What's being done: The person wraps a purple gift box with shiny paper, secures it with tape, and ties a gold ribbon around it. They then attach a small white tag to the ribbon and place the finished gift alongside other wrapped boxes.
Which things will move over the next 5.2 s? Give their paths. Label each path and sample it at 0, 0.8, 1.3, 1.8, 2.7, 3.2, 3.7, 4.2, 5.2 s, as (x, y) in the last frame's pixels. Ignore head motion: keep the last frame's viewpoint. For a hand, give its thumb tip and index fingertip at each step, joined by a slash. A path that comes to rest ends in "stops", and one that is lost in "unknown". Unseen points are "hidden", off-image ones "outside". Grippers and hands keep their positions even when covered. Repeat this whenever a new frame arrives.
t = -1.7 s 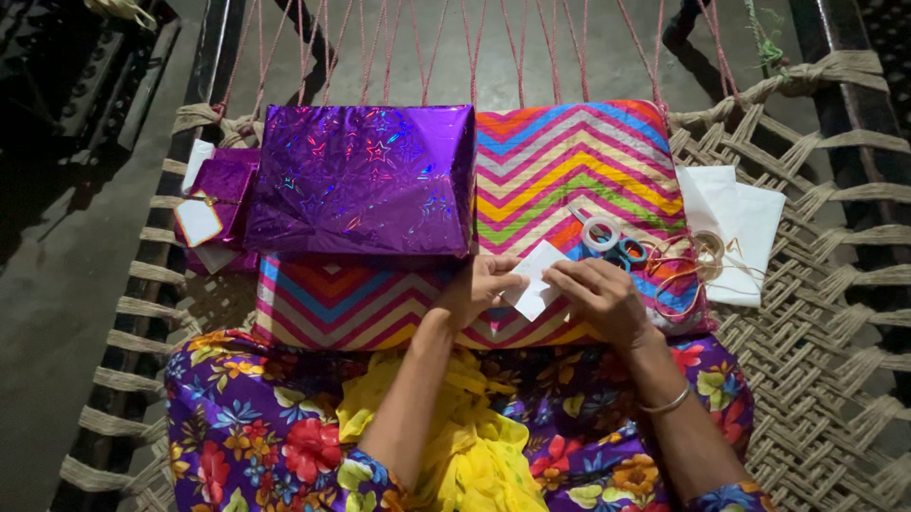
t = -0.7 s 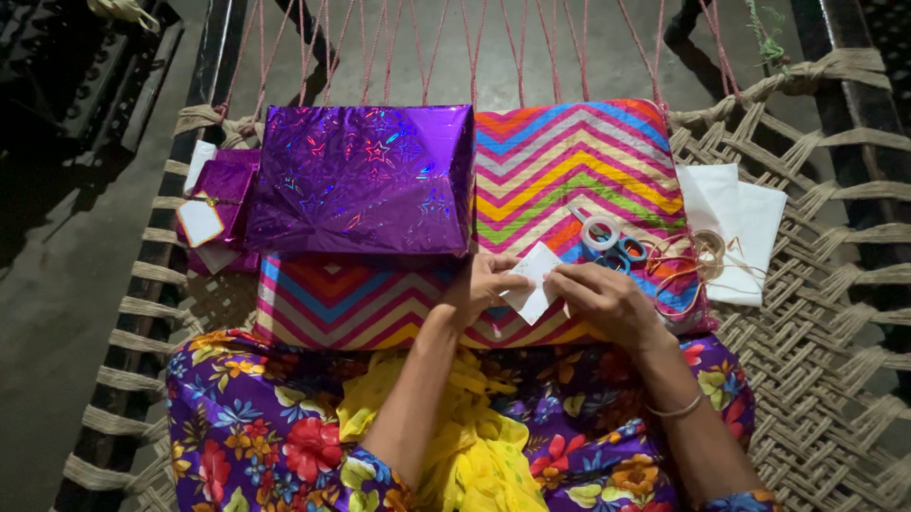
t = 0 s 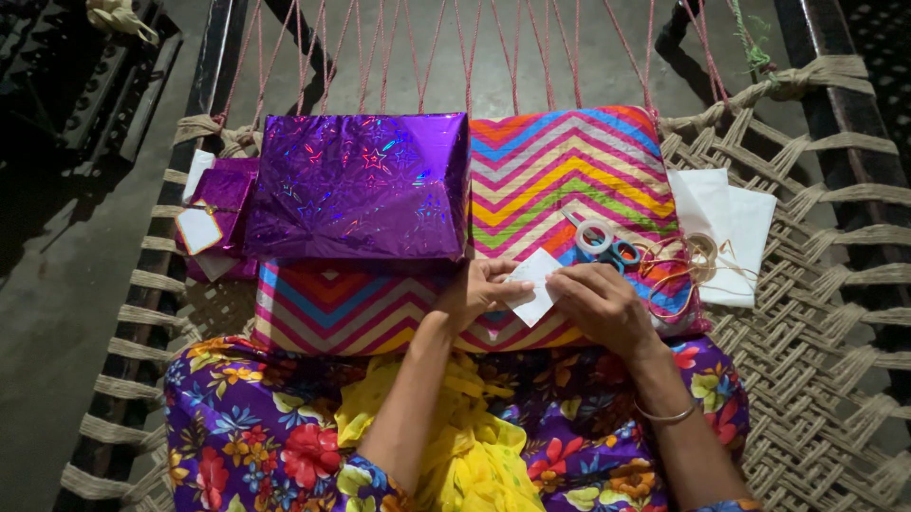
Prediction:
white gift tag with green patterned border: (534, 286) (528, 296) (478, 279) (346, 224) (298, 155) (301, 155) (303, 156) (303, 153) (285, 148)
left hand: (529, 286)/(532, 273) (524, 317)/(521, 289) (468, 293)/(476, 286) (344, 222)/(353, 213) (293, 174)/(285, 183) (287, 178)/(285, 186) (293, 179)/(291, 187) (297, 178)/(294, 185) (334, 178)/(304, 152)
right hand: (554, 294)/(554, 281) (545, 301)/(547, 293) (501, 286)/(494, 275) (362, 214)/(364, 202) (313, 123)/(316, 89) (318, 126)/(329, 99) (319, 129)/(333, 101) (321, 122)/(335, 95) (327, 125)/(319, 114)

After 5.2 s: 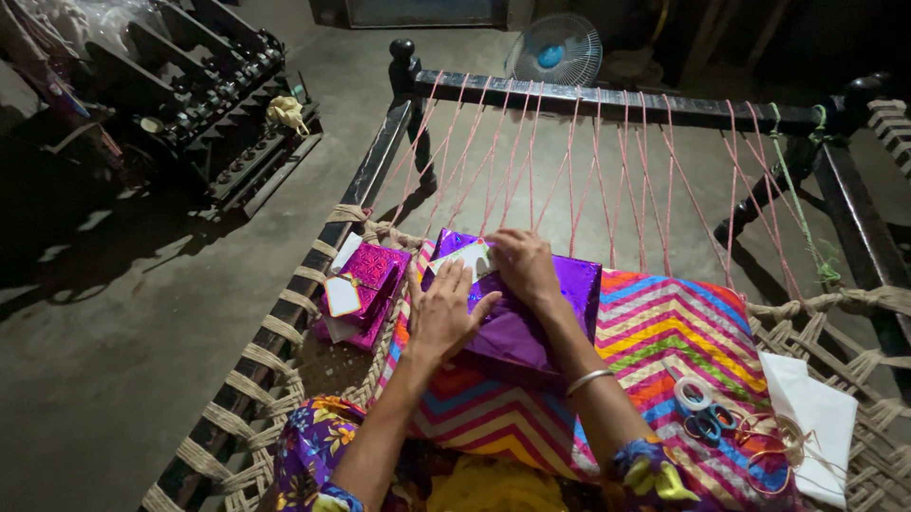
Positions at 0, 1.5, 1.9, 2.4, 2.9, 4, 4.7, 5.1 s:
left hand: (499, 295)/(468, 265) (515, 311)/(466, 260) (515, 310)/(468, 262) (506, 299)/(461, 257) (503, 297)/(456, 258) (495, 309)/(473, 258) (391, 310)/(412, 304) (370, 317)/(385, 308)
right hand: (492, 247)/(487, 238) (485, 262)/(479, 240) (493, 267)/(480, 240) (540, 286)/(554, 258) (584, 294)/(601, 274) (545, 352)/(563, 312) (615, 366)/(593, 341) (706, 374)/(709, 358)

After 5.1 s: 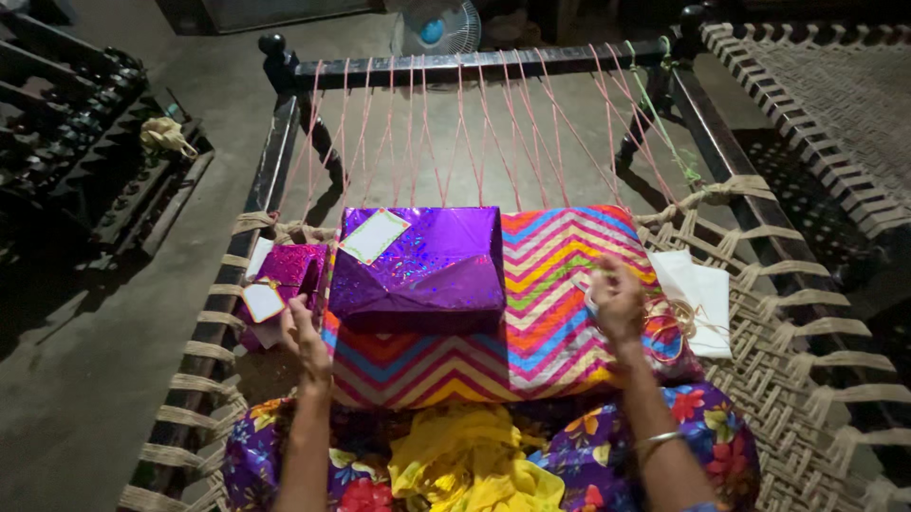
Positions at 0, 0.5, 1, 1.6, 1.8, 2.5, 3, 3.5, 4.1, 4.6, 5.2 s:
thin gold string: (665, 327) (658, 319) (611, 318) (497, 307) (484, 270) (463, 266) (477, 284) (453, 311) (445, 297) (451, 310) (444, 254)
left hand: (288, 302)/(304, 293) (331, 301)/(326, 285) (505, 338)/(489, 283) (405, 310)/(407, 327) (332, 295)/(336, 312) (186, 280)/(190, 290) (215, 248)/(216, 267) (456, 296)/(463, 281) (383, 252)/(388, 243) (454, 263)/(455, 258) (294, 199)/(298, 197)
right hand: (598, 274)/(599, 262) (653, 314)/(666, 304) (604, 288)/(595, 279) (608, 283)/(594, 281) (648, 243)/(636, 247) (735, 235)/(741, 253) (789, 221)/(783, 234) (460, 267)/(452, 257) (500, 268)/(489, 254) (489, 276)/(475, 264) (586, 290)/(571, 276)

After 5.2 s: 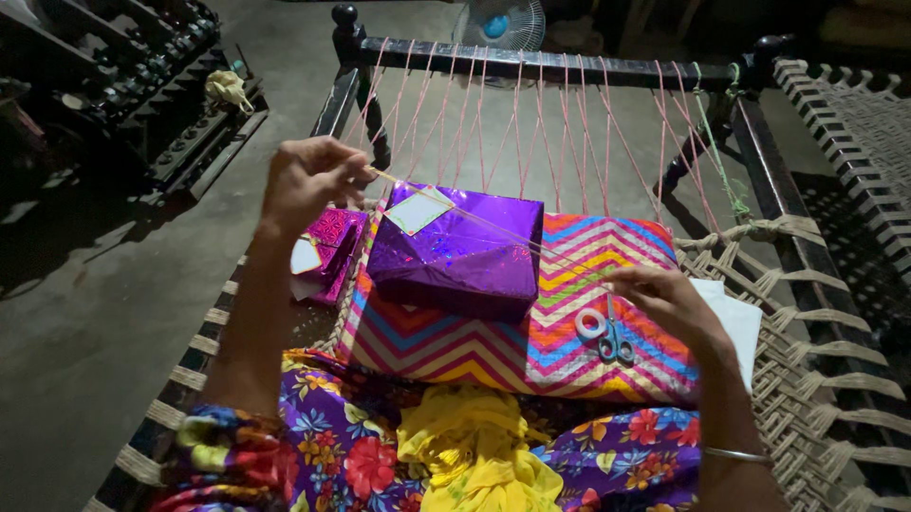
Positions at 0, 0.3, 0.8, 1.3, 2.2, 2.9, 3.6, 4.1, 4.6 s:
thin gold string: (491, 230) (498, 240) (495, 244) (531, 255) (480, 247) (443, 235) (436, 241) (438, 238) (443, 255)
left hand: (361, 159)/(365, 158) (306, 173)/(308, 177) (300, 208)/(302, 210) (330, 252)/(332, 256) (445, 264)/(456, 280) (437, 270)/(452, 287) (432, 281)/(449, 302) (434, 290)/(438, 314) (437, 309)/(440, 329)
right hand: (617, 293)/(605, 278) (690, 293)/(681, 290) (719, 278)/(706, 273) (779, 252)/(757, 257) (526, 229)/(517, 222) (459, 186)/(464, 177) (441, 188)/(443, 180) (444, 182)/(447, 178) (446, 185)/(447, 198)

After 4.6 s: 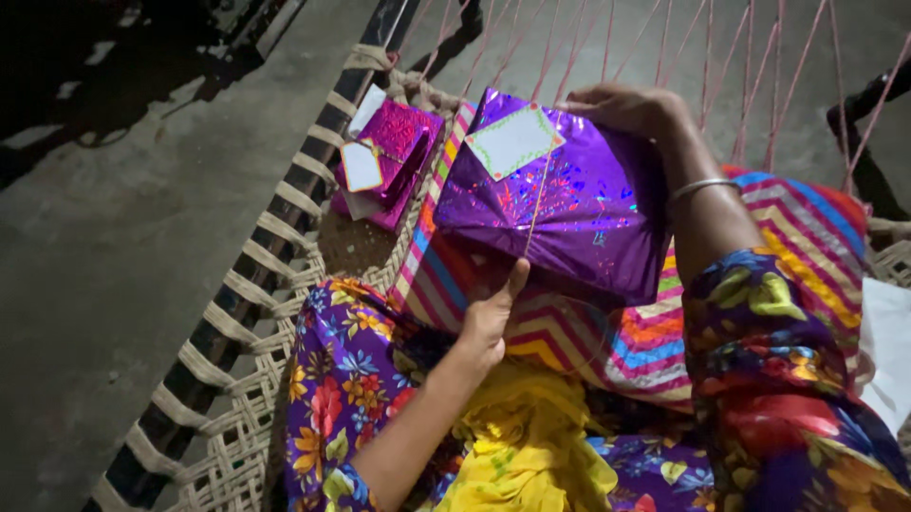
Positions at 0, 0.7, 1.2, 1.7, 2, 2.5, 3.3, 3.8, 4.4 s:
white gift tag with green patterned border: (514, 141) (514, 138) (542, 133) hidden hidden hidden hidden hidden hidden
large shiny purple gift box: (555, 195) (553, 198) (562, 215) (654, 213) (638, 235) (669, 271) stops
thin gold string: (539, 199) (549, 193) (561, 193) (665, 143) (668, 195) (713, 159) (806, 154) (828, 155) (868, 177)
left hand: (522, 270)/(515, 282) (510, 273)/(506, 282) (514, 256)/(499, 260) (615, 146)/(606, 188) (684, 158)/(673, 172) (705, 95)/(662, 115) outside outside outside
right hand: (563, 107)/(558, 123) (593, 128)/(585, 137) (620, 180)/(596, 162) (601, 299)/(583, 287) (557, 297)/(556, 285) (652, 323)/(624, 340) outside outside outside

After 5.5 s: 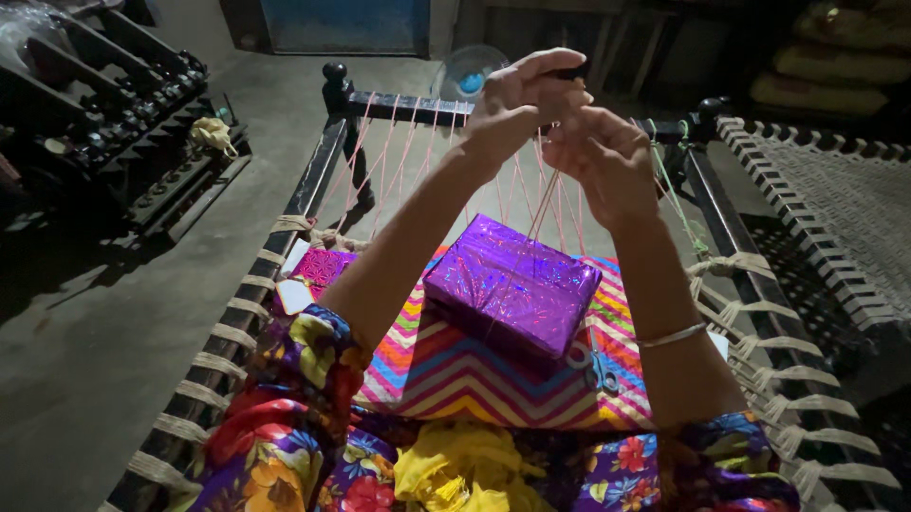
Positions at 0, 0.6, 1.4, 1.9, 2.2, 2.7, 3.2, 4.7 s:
large shiny purple gift box: (512, 289) (515, 306) (512, 302) (503, 308) stops
thin gold string: (542, 203) (544, 174) (519, 195) (526, 191) (520, 203) (501, 213) (510, 215) (493, 290)
left hand: (564, 109)/(576, 58) (522, 280)/(509, 239) (515, 297)/(484, 250) (504, 290)/(484, 250) (498, 226)/(503, 255) (491, 241)/(497, 240) (497, 265)/(491, 274) (489, 255)/(477, 282)
right hand: (576, 125)/(568, 116) (568, 81)/(563, 77) (535, 109)/(530, 106) (542, 108)/(542, 106) (527, 133)/(527, 123) (510, 182)/(505, 172) (534, 155)/(521, 143) (503, 285)/(497, 293)

